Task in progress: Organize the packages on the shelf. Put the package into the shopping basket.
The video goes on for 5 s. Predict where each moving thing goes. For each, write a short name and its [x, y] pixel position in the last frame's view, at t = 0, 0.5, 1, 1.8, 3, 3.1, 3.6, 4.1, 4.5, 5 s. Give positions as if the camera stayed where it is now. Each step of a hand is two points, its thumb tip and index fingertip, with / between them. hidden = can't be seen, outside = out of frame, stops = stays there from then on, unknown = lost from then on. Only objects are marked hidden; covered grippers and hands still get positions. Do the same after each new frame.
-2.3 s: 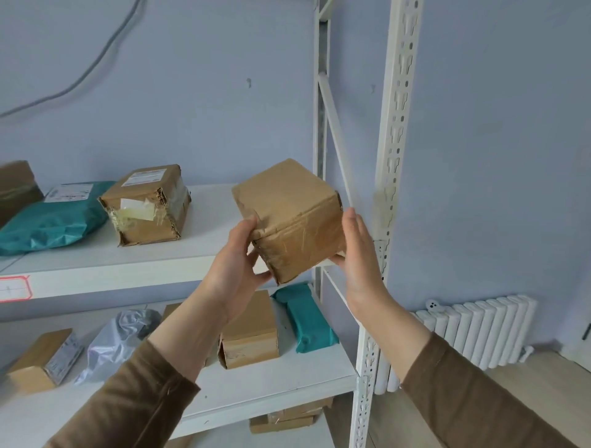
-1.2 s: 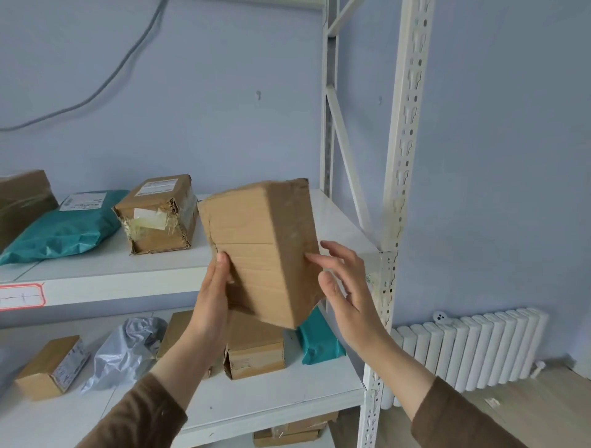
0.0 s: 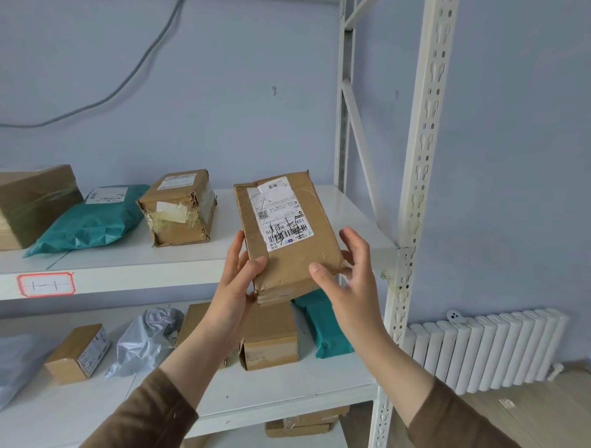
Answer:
worn brown cardboard box with white label: [288, 236] [294, 198] [283, 176] [281, 187] [283, 236] stops
narrow teal plastic mailer: [323, 325] [323, 325] [323, 325] [323, 325] [323, 325] [323, 325] [320, 315] [327, 344] [329, 370] [323, 381]
left hand: [266, 260]/[248, 228] [280, 194]/[273, 197] [268, 215]/[261, 184] [268, 208]/[270, 189] [307, 313]/[308, 295] [311, 317]/[310, 301] [321, 325]/[318, 326] [320, 352]/[322, 350] [320, 386]/[317, 386] [302, 408]/[325, 411]
right hand: [310, 265]/[341, 229] [313, 193]/[319, 205] [296, 208]/[306, 199] [297, 199]/[304, 198] [352, 302]/[348, 295] [354, 310]/[352, 302] [339, 325]/[346, 325] [343, 355]/[344, 355] [361, 392]/[361, 384] [329, 442]/[326, 405]

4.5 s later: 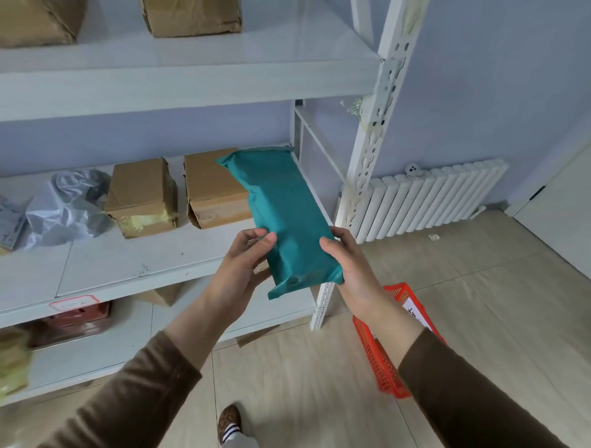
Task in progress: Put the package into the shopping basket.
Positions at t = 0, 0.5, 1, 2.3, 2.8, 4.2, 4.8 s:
narrow teal plastic mailer: [284, 220] [277, 230] [330, 238] [351, 293] [382, 251] [493, 308] [432, 329]
left hand: [273, 235]/[272, 236] [254, 258]/[281, 258] [287, 291]/[291, 265] [310, 277]/[303, 202] [366, 289]/[346, 269] [503, 339]/[474, 322] [441, 357]/[424, 342]
right hand: [320, 238]/[320, 230] [281, 288]/[279, 253] [363, 246]/[320, 247] [345, 287]/[343, 262] [400, 264]/[410, 229] [510, 327]/[502, 329] [443, 345]/[438, 341]

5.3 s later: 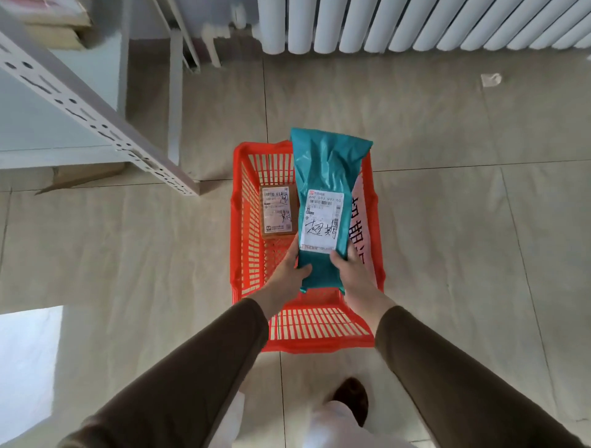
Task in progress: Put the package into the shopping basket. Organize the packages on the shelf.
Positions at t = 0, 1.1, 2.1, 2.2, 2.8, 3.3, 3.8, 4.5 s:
left hand: [310, 268]/[304, 232] [320, 232]/[314, 238] [261, 233]/[255, 237] [158, 226]/[180, 226] unknown
right hand: [331, 249]/[338, 233] [332, 223]/[331, 219] [307, 234]/[298, 223] [250, 196]/[242, 182] unknown

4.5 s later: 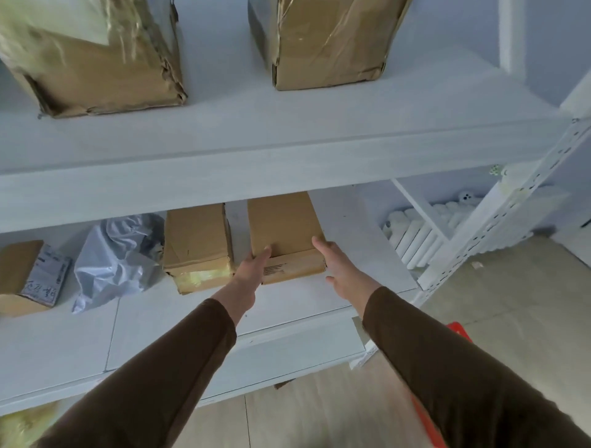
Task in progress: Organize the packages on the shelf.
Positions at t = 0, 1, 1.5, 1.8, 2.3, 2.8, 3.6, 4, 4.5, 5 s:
neat brown cardboard box with shipping label: [285, 235] [319, 317] [378, 334] [360, 343] [328, 359] [336, 311] [295, 226] stops
small cardboard box with yellow tape: [198, 247] [198, 247] [198, 247] [198, 247] [198, 247] [198, 247] [198, 247] [198, 247] [202, 244] [210, 278]
left hand: [271, 243]/[262, 249] [286, 369]/[316, 351] outside/[359, 420] unknown
right hand: [312, 234]/[318, 243] outside/[406, 394] [402, 422]/[401, 393] unknown

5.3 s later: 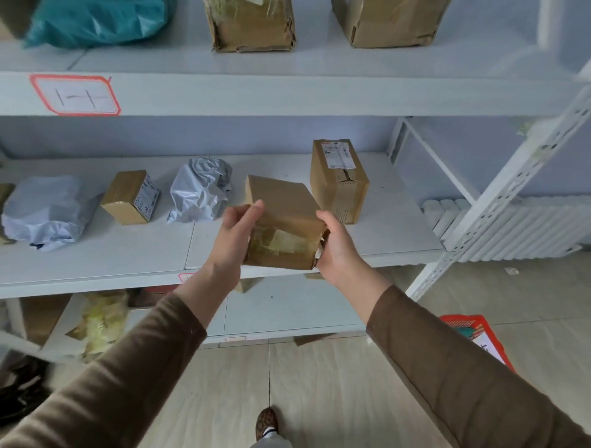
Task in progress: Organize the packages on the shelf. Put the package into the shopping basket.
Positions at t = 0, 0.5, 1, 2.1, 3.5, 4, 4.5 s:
small cardboard box with yellow tape: [282, 224] [301, 235] [265, 242] [263, 233] [466, 259] outside outside
left hand: [263, 201]/[258, 208] [282, 283]/[270, 252] [245, 282]/[238, 248] [222, 233]/[255, 231] [441, 264]/[434, 236] [573, 329]/[561, 298] outside/[589, 290]
right hand: [313, 212]/[305, 214] [342, 251]/[336, 233] [293, 310]/[334, 236] [286, 239]/[277, 244] [478, 285]/[480, 277] outside outside

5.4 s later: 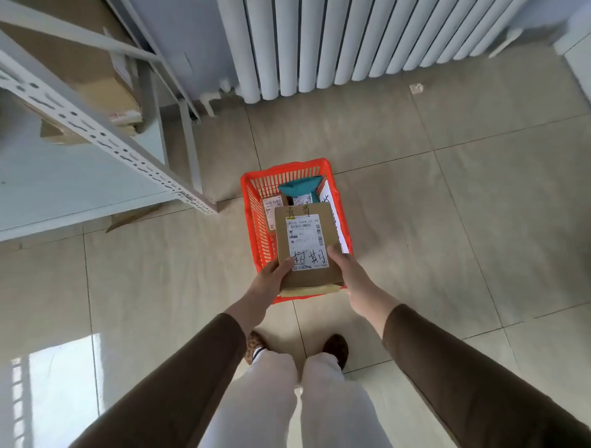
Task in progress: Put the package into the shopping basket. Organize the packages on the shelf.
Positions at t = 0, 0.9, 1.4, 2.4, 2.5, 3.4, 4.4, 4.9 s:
small cardboard box with yellow tape: [307, 248] [290, 255] [288, 256] [284, 258] [284, 258] [284, 258] hidden hidden
left hand: [292, 260]/[294, 259] [278, 265]/[275, 263] [284, 270]/[269, 256] [223, 248]/[205, 234] [176, 245]/[164, 228] unknown
right hand: [325, 243]/[320, 253] [304, 261]/[300, 261] [302, 265]/[301, 260] [245, 234]/[252, 228] [199, 216]/[218, 199] unknown

